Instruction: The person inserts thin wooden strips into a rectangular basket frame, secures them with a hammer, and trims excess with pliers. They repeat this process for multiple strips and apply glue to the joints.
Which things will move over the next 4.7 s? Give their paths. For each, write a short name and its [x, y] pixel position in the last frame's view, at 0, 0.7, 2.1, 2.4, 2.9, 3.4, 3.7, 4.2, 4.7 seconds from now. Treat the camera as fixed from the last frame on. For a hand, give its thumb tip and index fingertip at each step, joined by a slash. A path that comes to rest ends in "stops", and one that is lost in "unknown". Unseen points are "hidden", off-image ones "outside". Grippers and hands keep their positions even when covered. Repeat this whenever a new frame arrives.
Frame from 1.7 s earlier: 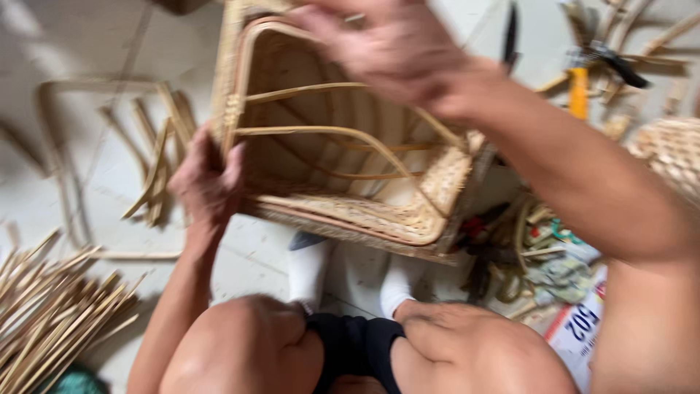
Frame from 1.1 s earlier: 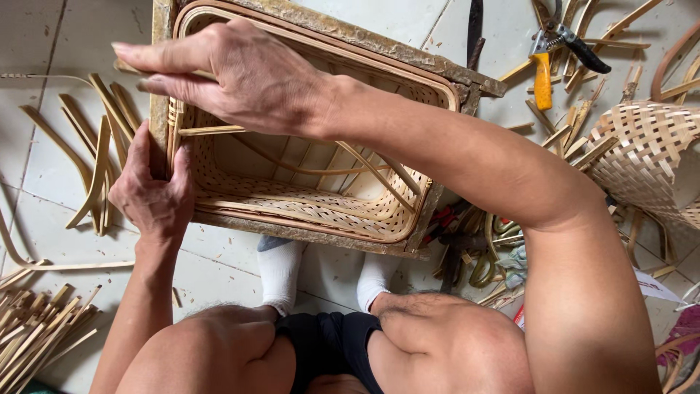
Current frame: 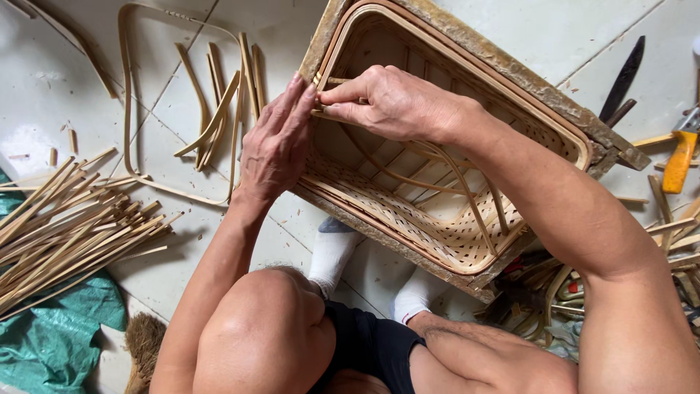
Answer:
woven basket in wooden frame: [443, 142] [440, 128] [424, 141] [420, 133] [414, 136] [433, 154] [434, 148] [415, 142] [414, 130]
red-handled pliers: [516, 268] [516, 268] [516, 268] [516, 268] [516, 268] [525, 270] [549, 284] [436, 118] [328, 65]
long arched bamboo strip: [454, 142] [449, 129] [430, 110] [430, 110] [430, 110] [430, 110] [430, 110] [430, 110] [442, 117]
left hand: [305, 123]/[309, 86] [229, 127]/[229, 104] [306, 103]/[315, 82] [306, 104]/[312, 78] [278, 85]/[284, 68] [298, 105]/[303, 82] [302, 107]/[302, 78] [297, 108]/[296, 76] [301, 105]/[294, 74]
right hand: [332, 111]/[320, 97] [334, 108]/[330, 99] [560, 236]/[565, 222] [584, 260]/[594, 246] [547, 220]/[546, 218] [486, 268]/[542, 260] [550, 292]/[555, 285] [519, 157]/[500, 124] [401, 101]/[397, 84]

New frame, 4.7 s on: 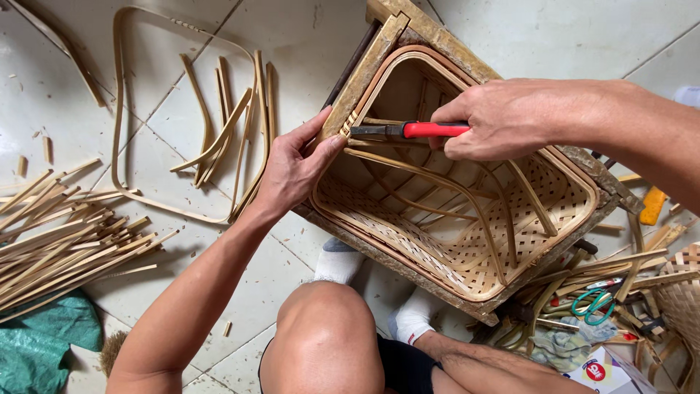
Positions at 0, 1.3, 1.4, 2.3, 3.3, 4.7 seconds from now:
woven basket in wooden frame: [451, 175] [455, 182] [456, 183] [458, 209] [463, 202] [478, 203]
red-handled pliers: [416, 130] [416, 147] [416, 151] [679, 319] [590, 327] [572, 330]
long arched bamboo strip: [465, 159] [477, 164] [483, 171] [474, 179] stops
left hand: [341, 142]/[331, 108] [342, 138]/[333, 106] [342, 139]/[333, 107] [327, 189]/[312, 156] [509, 171]/[530, 102] [480, 226]/[508, 164]
right hand: [449, 153]/[437, 131] [425, 163]/[449, 144] [429, 165]/[451, 146] [594, 289]/[598, 271] [527, 301]/[524, 312] [533, 253]/[532, 249]

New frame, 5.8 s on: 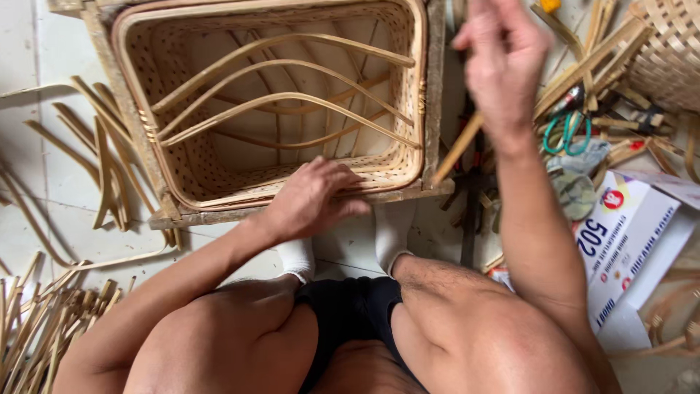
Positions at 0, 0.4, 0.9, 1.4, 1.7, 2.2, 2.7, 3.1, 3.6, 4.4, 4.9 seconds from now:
woven basket in wooden frame: [273, 101] [268, 105] [291, 92] [290, 99] [295, 101] [284, 104] [287, 108] [288, 106] [311, 103] [293, 92] [292, 102]
red-handled pliers: [470, 148] [470, 148] [504, 127] [477, 121] [544, 123] [440, 167] [402, 178] [395, 185] [510, 129] [467, 132] [467, 132]
short bent bamboo strip: [468, 131] [519, 74] hidden hidden hidden hidden hidden hidden hidden [572, 72] [408, 95]
left hand: [361, 207]/[358, 177] [391, 194]/[392, 182] [370, 175]/[379, 171] [389, 187]/[392, 178] [391, 192]/[394, 181] [386, 199]/[387, 190] [391, 201]/[390, 193] [388, 202]/[392, 189] [327, 208]/[315, 176] [333, 197]/[333, 163] [330, 205]/[331, 179]
right hand: [476, 15]/outside [493, 115]/[503, 87] [503, 132]/[519, 123] [478, 132]/[486, 131] [536, 136]/[531, 133] [502, 166]/[475, 143] [458, 159]/[458, 137] [473, 166]/[467, 140] [513, 146]/[527, 161] [587, 19]/outside [395, 3]/outside

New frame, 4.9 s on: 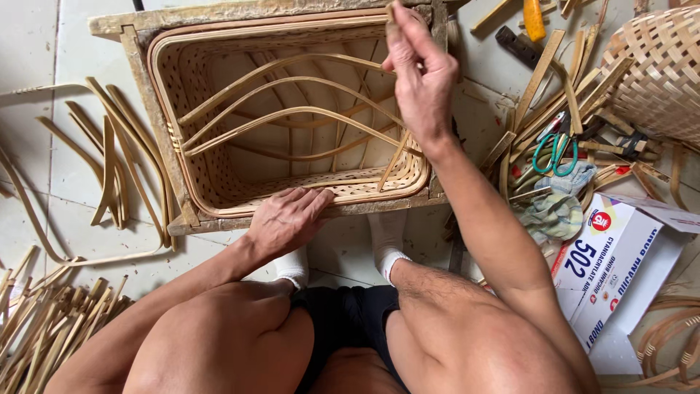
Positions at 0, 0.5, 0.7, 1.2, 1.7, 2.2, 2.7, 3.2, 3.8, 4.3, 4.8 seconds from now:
woven basket in wooden frame: [293, 115] [288, 113] [294, 110] [301, 112] [300, 102] [287, 110] [294, 116] [296, 107] [282, 108] [282, 111] [303, 95]
short bent bamboo strip: [407, 115] [407, 110] [405, 108] [404, 126] [407, 93] stops
short bent bamboo strip: hidden hidden hidden hidden hidden hidden hidden hidden hidden [578, 43] [553, 83]
left hand: [326, 216]/[328, 191] [329, 221]/[332, 184] [342, 123]/[344, 88] [354, 39]/[387, 15] [318, 160]/[324, 126] [301, 227]/[305, 185] [307, 225]/[311, 193] [306, 57]/[312, 18] [303, 28]/[328, 10] [261, 241]/[255, 183] [288, 221]/[281, 190]
right hand: [397, 29]/outside [398, 44]/[402, 13] [391, 51]/[393, 22] [380, 56]/[383, 34] [575, 57]/[580, 37] [600, 52]/[624, 12] [358, 70]/[356, 36] [350, 75]/[349, 42] [333, 77]/[332, 47] [574, 55]/[581, 49] outside

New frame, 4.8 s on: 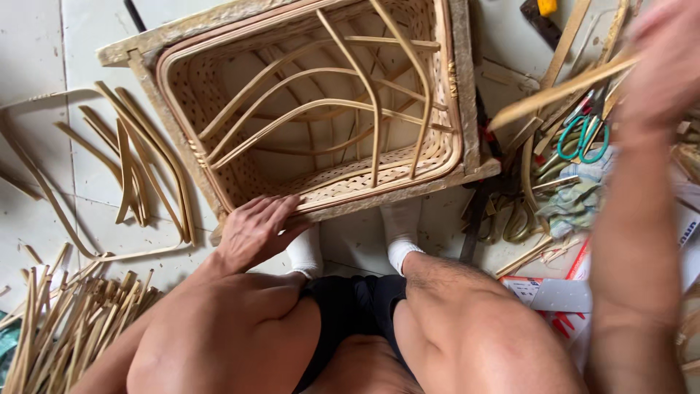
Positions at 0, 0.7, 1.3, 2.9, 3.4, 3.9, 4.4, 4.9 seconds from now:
woven basket in wooden frame: [317, 98] [328, 105] [321, 105] [340, 140] [340, 140] [340, 140] [326, 112] [316, 113]
short bent bamboo strip: [580, 82] [346, 106] [339, 111] stops
left hand: [303, 223]/[296, 194] [312, 227]/[311, 194] [279, 43]/[294, 10] outside outside [200, 9]/outside [271, 44]/[254, 16] [274, 52]/[246, 21]
right hand: outside [322, 55]/[317, 20] [305, 61]/[303, 34] unknown

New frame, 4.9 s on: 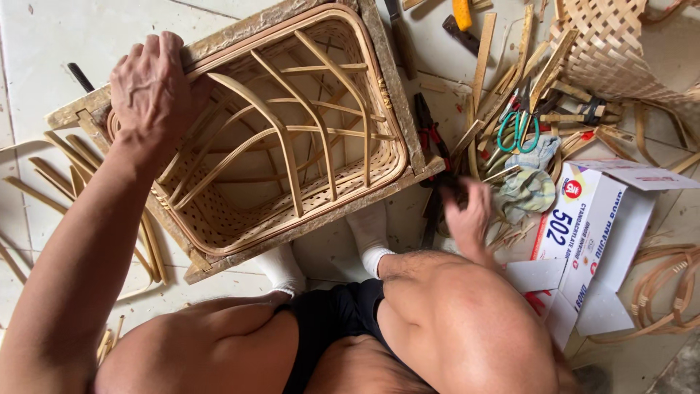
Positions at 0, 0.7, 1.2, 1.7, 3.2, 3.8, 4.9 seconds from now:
woven basket in wooden frame: [262, 131] [270, 126] [274, 129] [267, 129] [269, 126] [244, 145] [230, 115]
dark hammer: [435, 208] [525, 188] [213, 42] [326, 44] [134, 210] [348, 239] [420, 208]
left hand: [206, 79]/[172, 53] [187, 63]/[171, 33] [186, 59]/[178, 33] [121, 132]/[61, 97] [134, 252]/[159, 222] [218, 260]/[175, 238] [244, 233]/[223, 214]
right hand: [443, 187]/[462, 178] [515, 210]/[517, 211] [245, 63]/[222, 31] outside [168, 215]/[136, 184] [355, 256]/[328, 232] [479, 137]/[472, 140]

